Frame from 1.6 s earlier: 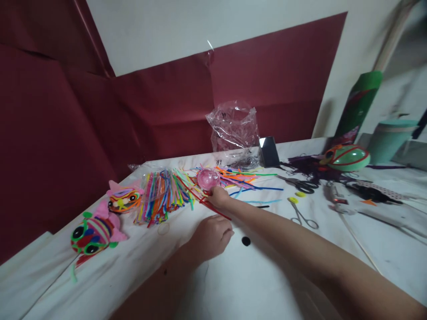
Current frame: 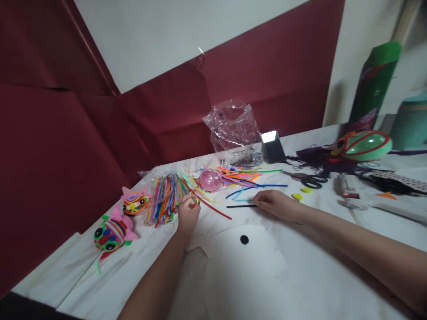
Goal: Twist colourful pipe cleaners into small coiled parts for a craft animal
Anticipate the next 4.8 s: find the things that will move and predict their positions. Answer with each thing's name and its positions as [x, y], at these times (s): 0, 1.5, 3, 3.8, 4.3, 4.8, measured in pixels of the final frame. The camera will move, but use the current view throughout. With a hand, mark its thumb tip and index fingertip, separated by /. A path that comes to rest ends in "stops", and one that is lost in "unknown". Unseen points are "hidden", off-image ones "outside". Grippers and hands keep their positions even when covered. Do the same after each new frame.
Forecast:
short bent red pipe cleaner: [194, 204] [237, 212] [218, 198] stops
white paper sheet: [244, 271] [244, 271] [244, 271] [244, 271] [244, 271] [250, 287]
left hand: [198, 205]/[195, 210] [245, 218]/[244, 224] [247, 240]/[251, 243] [251, 258]/[252, 246] [219, 222]/[221, 221] [223, 240]/[224, 240]
right hand: [259, 204]/[257, 207] [248, 215]/[244, 216] [256, 217]/[255, 218] [265, 189]/[262, 192] [270, 190]/[271, 194] [258, 233]/[259, 230]

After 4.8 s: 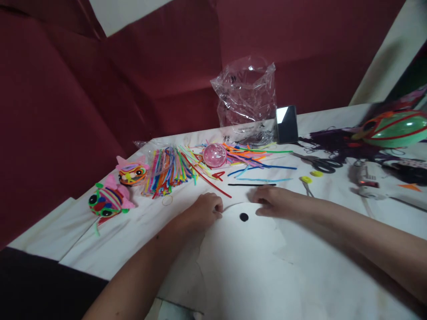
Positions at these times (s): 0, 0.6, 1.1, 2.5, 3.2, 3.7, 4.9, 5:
long dark blue pipe cleaner: [260, 166] [260, 166] [257, 166] [259, 166] [260, 166] [250, 184] [229, 228] [240, 220]
white paper sheet: [246, 260] [248, 258] [242, 238] stops
left hand: [221, 215]/[222, 215] [221, 205]/[219, 207] [223, 200]/[224, 198] [227, 211]/[227, 207] [226, 209]/[226, 206] [219, 189]/[221, 188] [200, 171]/[197, 178] [206, 176]/[202, 181]
right hand: [259, 211]/[260, 208] [261, 200]/[259, 203] [274, 169]/[276, 176] [253, 172]/[253, 172] [258, 171]/[253, 168] [244, 176]/[246, 186] [328, 154]/[323, 157] [331, 160]/[327, 164]

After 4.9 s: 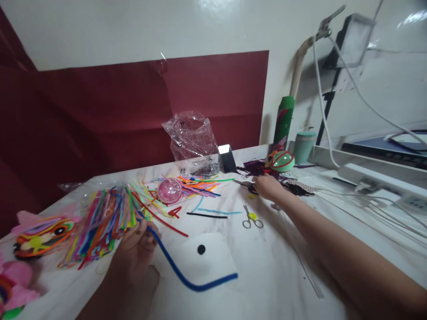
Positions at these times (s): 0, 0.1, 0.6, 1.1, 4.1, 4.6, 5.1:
long dark blue pipe cleaner: [185, 282] [197, 266] [200, 290] [212, 283] [212, 266] [188, 246] [196, 233]
black-handled scissors: [249, 185] [249, 185] [249, 186] [243, 174] [246, 194] stops
left hand: [150, 218]/[146, 227] [156, 224]/[153, 230] [164, 229]/[164, 235] [169, 231]/[170, 238] [171, 235]/[170, 242] [146, 231]/[147, 236] [147, 224]/[148, 232]
right hand: [254, 183]/[253, 185] [258, 187]/[256, 190] [255, 187]/[257, 186] [236, 184]/[236, 187] [280, 250]/[268, 236] [200, 252]/[210, 268] [219, 223]/[214, 194]

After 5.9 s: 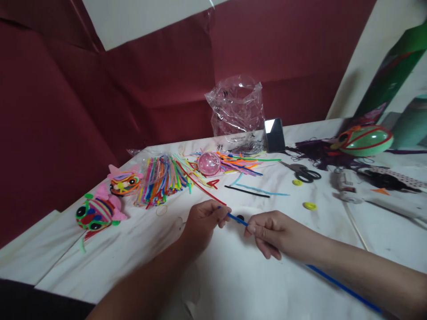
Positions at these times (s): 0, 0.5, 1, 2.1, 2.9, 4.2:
long dark blue pipe cleaner: [270, 240] [247, 223] [236, 197] [233, 193] [224, 205] [253, 255]
left hand: [226, 208]/[230, 213] [225, 211]/[224, 215] [204, 197]/[206, 203] [218, 201]/[220, 193] [195, 184]/[194, 187] [232, 212]/[235, 217]
right hand: [246, 227]/[249, 242] [250, 228]/[255, 241] [275, 203]/[281, 212] [264, 200]/[266, 213] [262, 230]/[266, 243] [240, 248]/[250, 264]

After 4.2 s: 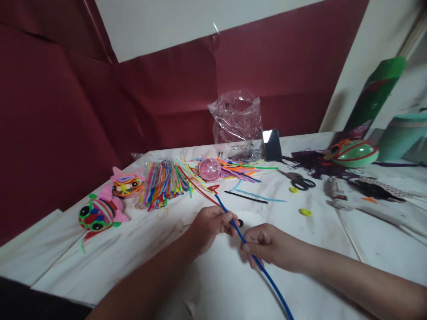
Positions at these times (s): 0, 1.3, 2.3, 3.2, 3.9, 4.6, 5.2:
long dark blue pipe cleaner: [252, 254] [253, 235] [241, 252] [252, 253] [263, 254] [269, 247] [237, 246]
light blue pipe cleaner: [260, 196] [260, 196] [251, 190] [259, 237] [254, 195] [258, 197] [258, 197]
left hand: [233, 213]/[236, 219] [207, 191]/[206, 196] [220, 202]/[221, 205] [226, 208]/[227, 204] [223, 207]/[223, 205] [219, 199]/[225, 208] [225, 205]/[228, 215]
right hand: [240, 247]/[249, 263] [253, 241]/[260, 256] [252, 191]/[253, 195] [237, 220]/[244, 232] [256, 196]/[255, 197] [242, 218]/[247, 229] [210, 175]/[215, 155]

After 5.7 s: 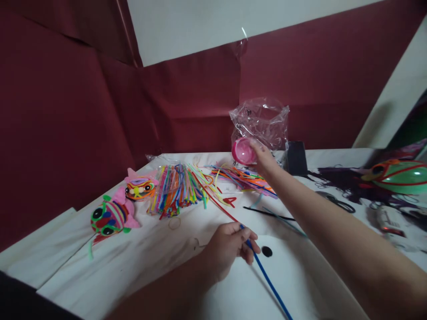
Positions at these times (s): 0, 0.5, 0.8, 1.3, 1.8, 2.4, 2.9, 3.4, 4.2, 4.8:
pink translucent plastic ball: [244, 151] [225, 181] stops
long dark blue pipe cleaner: [267, 277] [261, 278] [267, 283] [265, 283] [262, 283] [261, 282] [257, 273] [255, 271] [246, 251] [248, 258]
bunch of orange pipe cleaners: [250, 179] [250, 179] [250, 179] [257, 180] [258, 179] [258, 179] [258, 179] [258, 179] [244, 175] [269, 160]
left hand: [252, 228]/[255, 239] [251, 227]/[254, 238] [253, 228]/[255, 239] [250, 227]/[254, 238] [249, 225]/[253, 236] [249, 225]/[253, 236] [249, 223]/[251, 235] [248, 221]/[251, 235] stops
right hand: [249, 144]/[247, 143] [224, 175]/[227, 171] [250, 164]/[247, 165] [264, 188]/[260, 188] [271, 187]/[275, 189] [279, 176]/[279, 181] [285, 167]/[287, 166] unknown

